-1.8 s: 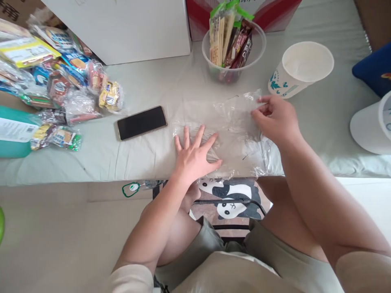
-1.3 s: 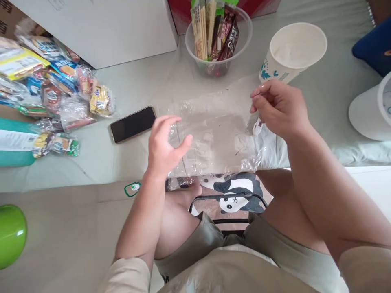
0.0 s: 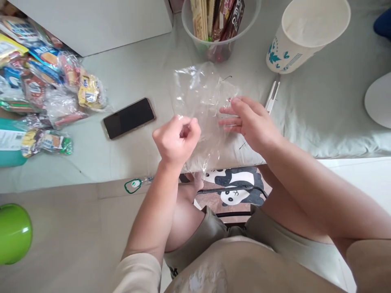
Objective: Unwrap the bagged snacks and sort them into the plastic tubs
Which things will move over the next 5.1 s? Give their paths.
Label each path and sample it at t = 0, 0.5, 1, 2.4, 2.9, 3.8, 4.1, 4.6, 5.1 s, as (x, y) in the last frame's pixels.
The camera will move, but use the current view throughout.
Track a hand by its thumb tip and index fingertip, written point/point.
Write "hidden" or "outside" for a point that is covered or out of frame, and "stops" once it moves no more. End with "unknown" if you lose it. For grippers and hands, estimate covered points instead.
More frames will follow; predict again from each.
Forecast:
clear plastic wrap sheet: (203, 112) (207, 116) (218, 113) (235, 119) (226, 120) stops
left hand: (194, 119)/(191, 131) (155, 110)/(154, 127) (174, 104)/(172, 121) (203, 181)/(205, 138) (187, 134)/(190, 144) (187, 110)/(189, 119) (186, 106)/(188, 116) (186, 108)/(179, 106) (194, 118)/(181, 98)
right hand: (225, 98)/(223, 105) (272, 68)/(246, 98) (272, 98)/(294, 52) (266, 117)/(270, 123) (266, 112)/(271, 124) (279, 112)/(275, 126) (277, 112)/(276, 114) (272, 113)/(280, 102) (265, 115)/(268, 109)

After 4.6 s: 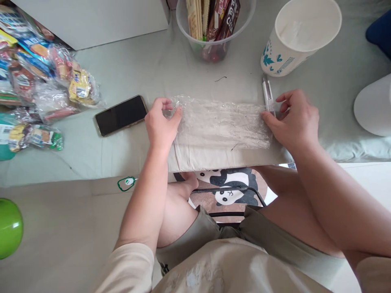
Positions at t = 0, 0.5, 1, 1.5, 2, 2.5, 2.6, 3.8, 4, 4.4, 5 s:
clear plastic wrap sheet: (220, 123) (221, 124) (238, 122) (249, 143) (223, 113) (220, 115) (221, 114) (221, 115) (220, 112) (219, 114) (216, 124)
left hand: (180, 108)/(172, 105) (188, 117)/(175, 97) (195, 118)/(177, 90) (205, 122)/(199, 102) (176, 97)/(166, 109) (171, 96)/(161, 108) (171, 98)/(161, 108) (173, 100)/(164, 110) (171, 101)/(161, 110) (168, 102)/(161, 112) (167, 112)/(162, 116)
right hand: (265, 116)/(273, 105) (259, 118)/(261, 112) (292, 114)/(294, 117) (321, 126)/(304, 135) (283, 87)/(271, 98) (263, 113)/(272, 94) (271, 104)/(276, 96) (271, 109)/(276, 113) (268, 113)/(268, 114) (272, 110)/(273, 122) (262, 129)/(266, 125)

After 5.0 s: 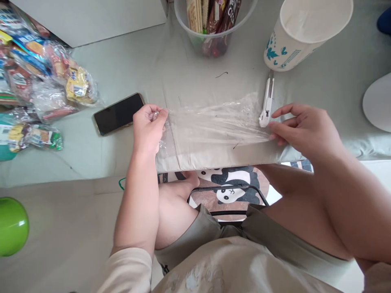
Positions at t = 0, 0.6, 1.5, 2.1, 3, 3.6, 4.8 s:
clear plastic wrap sheet: (217, 122) (205, 136) (205, 135) (222, 126) (219, 122) (217, 139) (209, 131)
left hand: (166, 110)/(161, 115) (164, 124)/(162, 127) (190, 133)/(194, 134) (208, 146)/(210, 147) (204, 131)/(196, 109) (198, 130)/(199, 119) (195, 132)/(188, 116)
right hand: (265, 126)/(269, 122) (213, 151)/(203, 133) (224, 153)/(221, 152) (250, 124)/(246, 122) (241, 138)/(240, 136) (238, 134)/(235, 123) (235, 138)/(237, 100)

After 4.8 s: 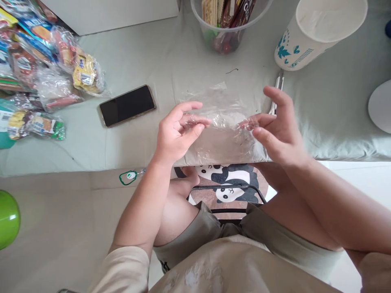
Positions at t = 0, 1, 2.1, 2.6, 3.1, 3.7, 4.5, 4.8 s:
clear plastic wrap sheet: (221, 124) (221, 106) (218, 135) (221, 148) (222, 135) (213, 122) (232, 125) (227, 117)
left hand: (207, 124)/(200, 109) (188, 109)/(195, 110) (201, 131)/(201, 112) (207, 112)/(206, 127) (192, 103)/(196, 120) (166, 104)/(185, 109) (189, 107)/(202, 118) (208, 117)/(205, 119)
right hand: (248, 132)/(251, 94) (243, 121)/(249, 93) (245, 124)/(246, 103) (231, 131)/(240, 136) unknown

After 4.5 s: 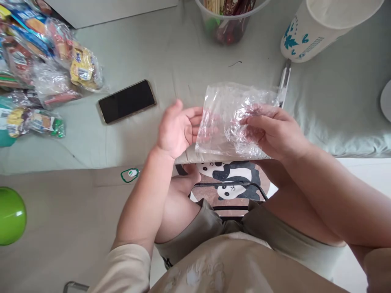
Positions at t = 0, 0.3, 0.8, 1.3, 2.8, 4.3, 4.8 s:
clear plastic wrap sheet: (235, 120) (230, 112) (235, 119) (224, 126) (234, 134) (231, 117) outside
left hand: (190, 101)/(204, 113) (210, 112)/(207, 114) (211, 114)/(208, 112) (202, 114)/(199, 112) (225, 123)/(227, 118) (230, 126)/(223, 108) (235, 110)/(231, 108)
right hand: (239, 122)/(245, 120) (240, 119)/(237, 109) (249, 114)/(247, 113) (243, 118)/(237, 134) (242, 119)/(235, 119) (229, 127)/(239, 123) outside

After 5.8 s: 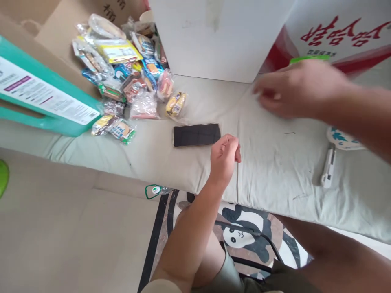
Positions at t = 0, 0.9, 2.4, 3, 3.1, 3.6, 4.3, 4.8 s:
yellow snack bundle in clear wrap: (177, 104) (280, 169) (280, 152) (278, 149) (275, 146) (249, 134) (297, 181) (293, 178)
white utility knife: (329, 166) (329, 166) (320, 170) (307, 173) (302, 172) (318, 163) (345, 167) (345, 167)
left hand: (241, 138)/(238, 153) (299, 170)/(284, 146) (301, 170)/(291, 155) (297, 166)/(289, 149) (295, 163)/(285, 145) (260, 144)/(254, 125) (312, 191)/(304, 163) (308, 188)/(302, 160)
right hand: (260, 101)/(255, 96) (277, 183)/(274, 172) (308, 180)/(298, 176) (309, 175)/(300, 191) (305, 177)/(299, 193) (316, 173)/(335, 189) (361, 176)/(340, 181) (328, 189)/(335, 169)

